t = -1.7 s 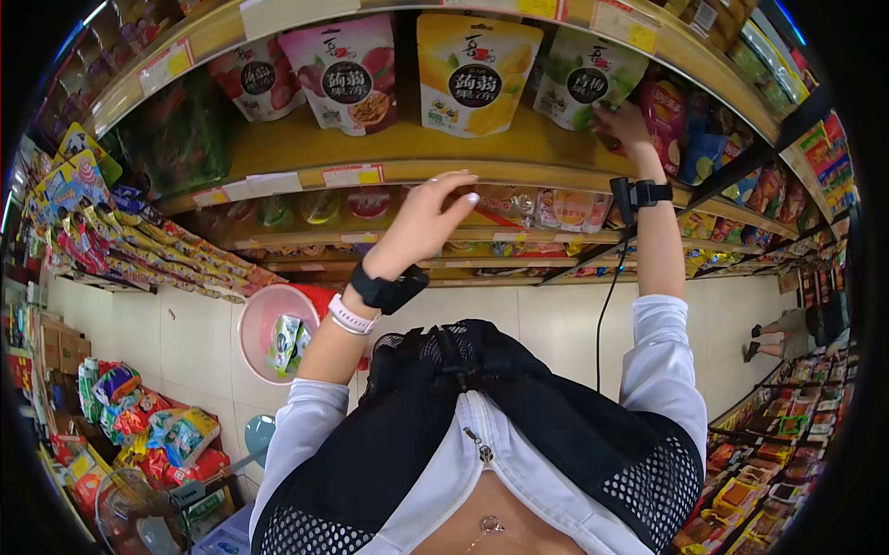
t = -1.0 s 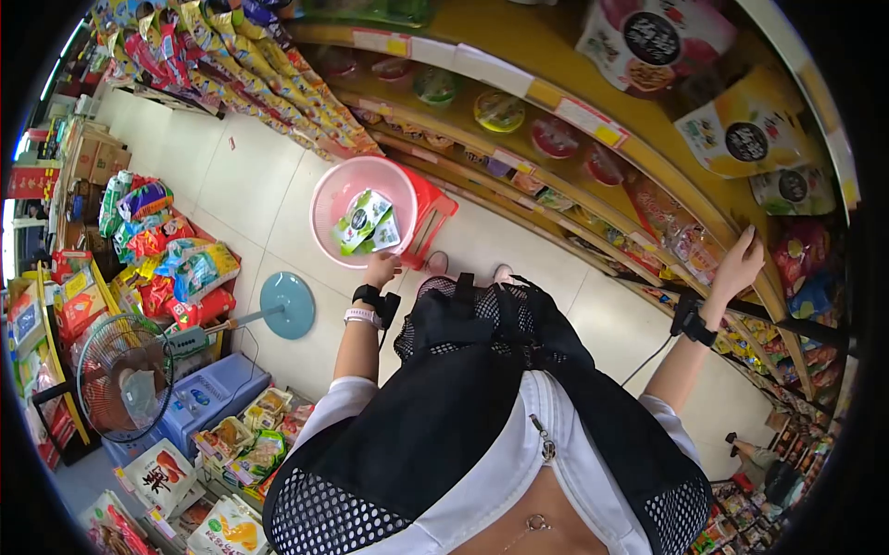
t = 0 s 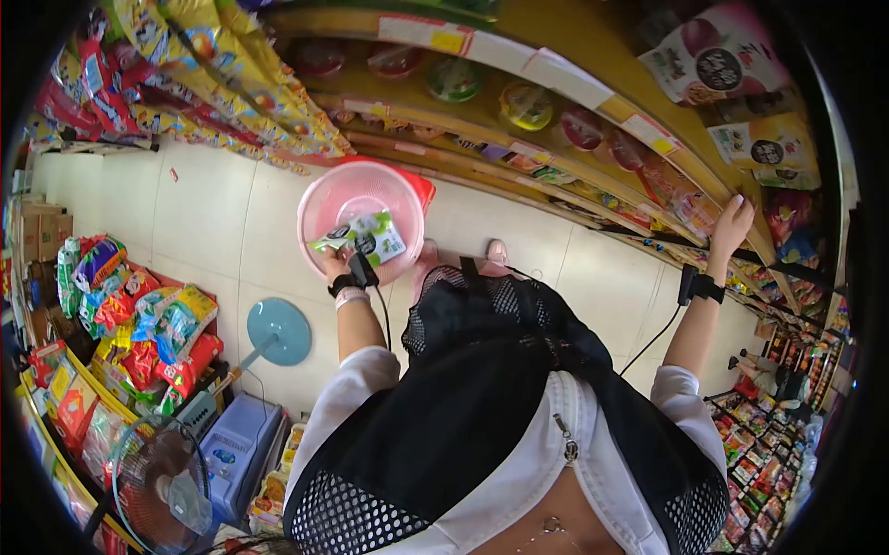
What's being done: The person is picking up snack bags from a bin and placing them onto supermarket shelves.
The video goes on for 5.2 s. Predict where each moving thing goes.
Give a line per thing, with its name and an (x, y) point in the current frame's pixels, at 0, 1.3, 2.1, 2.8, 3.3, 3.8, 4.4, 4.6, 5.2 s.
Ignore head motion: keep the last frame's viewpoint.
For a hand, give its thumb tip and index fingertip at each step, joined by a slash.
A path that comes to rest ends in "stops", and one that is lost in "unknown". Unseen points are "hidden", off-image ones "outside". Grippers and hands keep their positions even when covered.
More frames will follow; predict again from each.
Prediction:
green plum jelly pouch: (350, 239) (797, 216) (789, 192) (789, 192) (789, 192) (789, 192) (789, 192) (789, 192) hidden
green plum jelly pouch: (385, 243) (385, 243) (385, 243) (370, 240) (368, 229) (356, 201) (653, 244) (720, 243) (789, 217)
left hand: (329, 234)/(335, 232) (704, 229)/(707, 218) (426, 258)/(424, 256) (360, 245)/(372, 249) (355, 242)/(363, 238) (357, 220)/(356, 215) (627, 234)/(631, 225) (733, 240)/(742, 234) (780, 213)/(789, 208)
right hand: (740, 195)/(745, 195) (798, 224)/(796, 217) (753, 218)/(760, 216) (744, 204)/(758, 208) (747, 202)/(759, 207) (744, 205)/(757, 209) (680, 248)/(686, 221) (702, 255)/(698, 242) (791, 223)/(786, 216)

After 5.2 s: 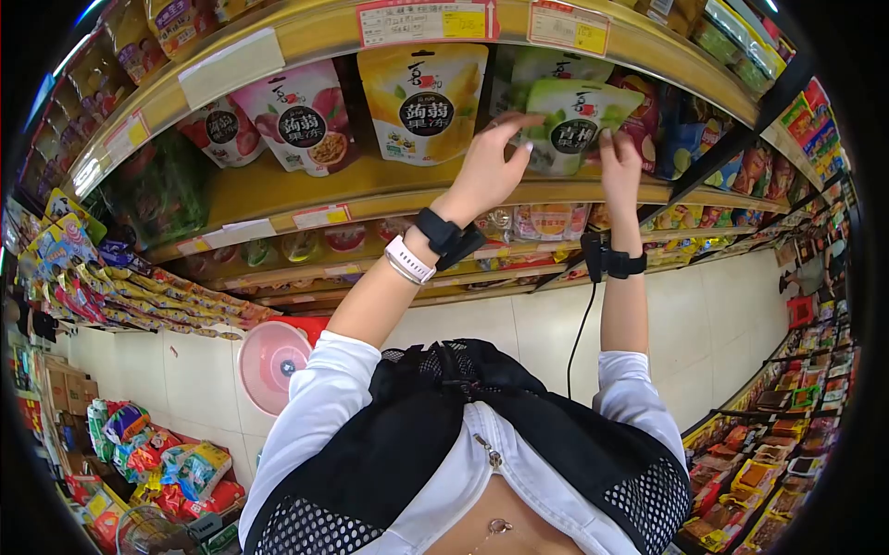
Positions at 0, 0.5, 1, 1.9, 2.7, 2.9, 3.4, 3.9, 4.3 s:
pink passion fruit jelly pouch: (299, 121) (299, 121) (299, 122) (272, 378) (266, 384) stops
pink passion fruit jelly pouch: hidden hidden hidden (280, 107) (282, 124) (243, 275) (242, 385) (236, 374) (236, 374)
left hand: (528, 141)/(539, 120) (481, 181)/(486, 165) (300, 142)/(246, 136) (273, 389)/(271, 385) (277, 395)/(282, 394) (256, 393)/(264, 391) (262, 393)/(260, 385) (279, 395)/(282, 393) (268, 403)/(272, 401)
right hand: (605, 129)/(599, 129) (598, 161)/(612, 152) (481, 173)/(488, 154) (336, 190)/(347, 163) (294, 137)/(301, 140) (256, 274)/(260, 276) (264, 353)/(269, 350) (219, 143)/(229, 124) (246, 116)/(258, 103)

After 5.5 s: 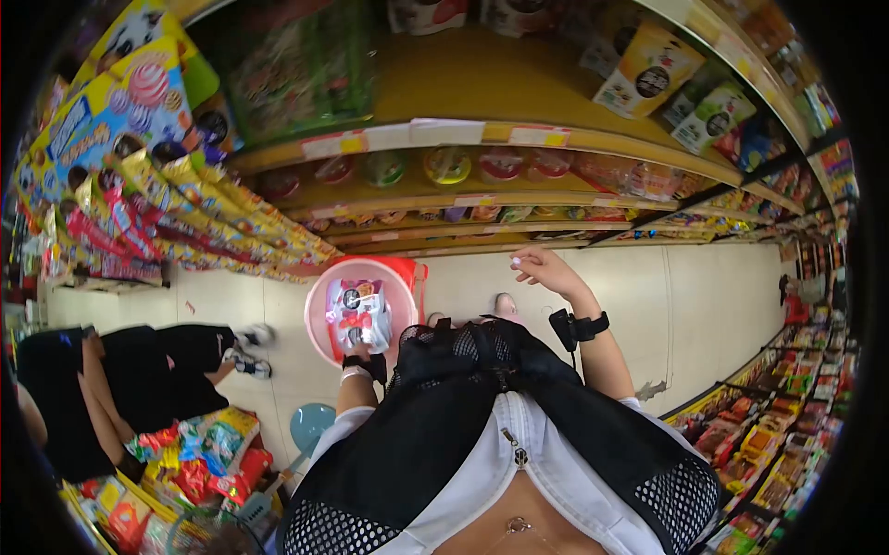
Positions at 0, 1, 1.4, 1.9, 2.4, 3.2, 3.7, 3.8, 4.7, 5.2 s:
green plum jelly pouch: (714, 119) (714, 119) (714, 119) (714, 119) (714, 119) (714, 119) (714, 119) (713, 117) (712, 138) (556, 256)
red and white jelly pouch: (360, 330) hidden hidden (381, 324) (381, 324) hidden hidden hidden hidden hidden
yellow jelly pouch: (649, 75) (644, 63) (535, 159) (530, 232) (452, 248) (359, 318) (353, 325) stops
yellow jelly pouch: (611, 44) (611, 44) (611, 44) (642, 62) (524, 259) (363, 314) (362, 328) stops
left hand: (371, 343)/(367, 338) (639, 66)/(622, 56) (535, 160)/(526, 151) (530, 232)/(519, 222) (499, 267)/(494, 259) (367, 308)/(369, 310) (444, 261)/(438, 265) (457, 251)/(453, 254) (603, 222)/(574, 169) (551, 262)/(474, 212)
right hand: (516, 260)/(513, 257) (652, 235)/(643, 233) (687, 118)/(689, 101) (657, 56)/(650, 56) (532, 228)/(520, 215) (537, 236)/(529, 233) (714, 144)/(722, 138) (725, 116)/(732, 109) (726, 134)/(726, 125) (566, 238)/(569, 227)

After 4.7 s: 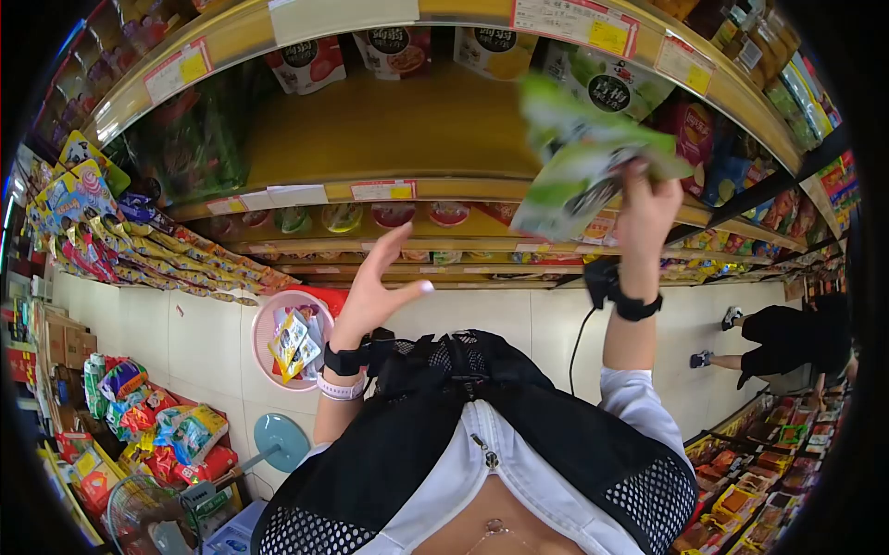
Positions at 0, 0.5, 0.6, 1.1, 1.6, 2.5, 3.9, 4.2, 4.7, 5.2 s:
green plum jelly pouch: (607, 86) (607, 86) (607, 86) (607, 86) (607, 86) (603, 92) (421, 218) (302, 329) (281, 356) (299, 356)
green plum jelly pouch: (590, 166) (344, 323) (315, 353) (299, 357) (285, 323) (291, 331) stops
left hand: (431, 285)/(407, 223) (350, 325)/(270, 275) (312, 347)/(275, 311) (295, 360)/(285, 353) (279, 333)/(274, 334) (348, 310)/(350, 313) (345, 318)/(322, 279) (310, 346)/(298, 312) (281, 361)/(280, 361) (305, 368)/(305, 368)
right hand: (627, 158)/(632, 144) (367, 302)/(373, 291) (336, 329)/(341, 317) (333, 313)/(332, 302) (425, 296)/(429, 289) (635, 64)/(650, 52) (471, 188)/(467, 184) (316, 296)/(312, 286) (347, 321)/(355, 308) (405, 342)/(414, 334)

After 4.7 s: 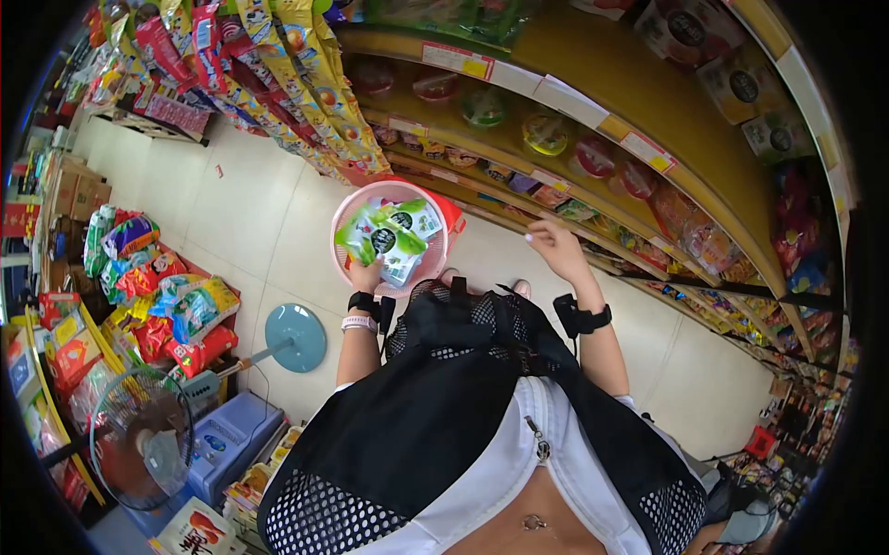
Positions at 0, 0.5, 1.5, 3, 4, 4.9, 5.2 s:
red-lidded jelly cup: (632, 182) (632, 182) (634, 218) (428, 248) stops
clear jelly cup with pink lid: (593, 157) (593, 157) (593, 157) (586, 147) (407, 220) (370, 211) (370, 211)
yellow jelly cup: (545, 133) (545, 133) (545, 133) (545, 133) (545, 133) (550, 156) (442, 206)
left hand: (383, 251)/(378, 250) (375, 265)/(372, 264) (413, 276)/(393, 249) (400, 278)/(394, 254) stops
right hand: (529, 236)/(534, 225) (560, 275)/(563, 270) (622, 200)/(651, 194) (569, 150)/(600, 127) (418, 223)/(407, 192) (524, 162)/(551, 137) (437, 220)/(429, 183)

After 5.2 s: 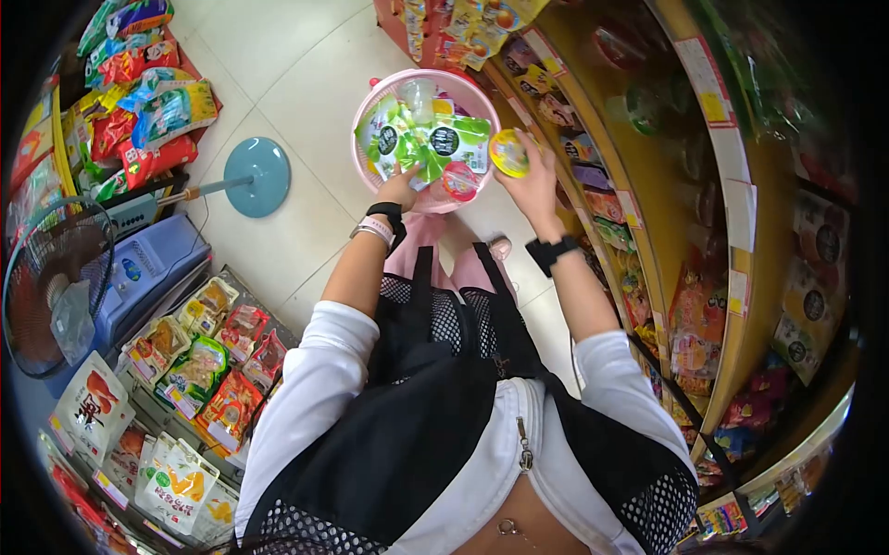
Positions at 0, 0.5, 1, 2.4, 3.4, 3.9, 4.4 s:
yellow jelly cup: (510, 153) (449, 113) (452, 103) stops
green jelly cup: (639, 108) (639, 108) (639, 106) (466, 128) stops
pale pink jelly cup: (618, 47) (618, 47) (618, 47) (618, 47) (416, 152) stops
left hand: (411, 189)/(418, 158) (414, 189)/(419, 160) (417, 190)/(422, 163) (415, 187)/(418, 158) (414, 186)/(393, 144) (416, 181)/(386, 136) (416, 175)/(392, 135)
right hand: (500, 166)/(522, 126) (461, 134)/(470, 102) (615, 103)/(647, 84) (597, 58)/(631, 44) (422, 160)/(424, 132) (575, 13)/(592, 8) outside

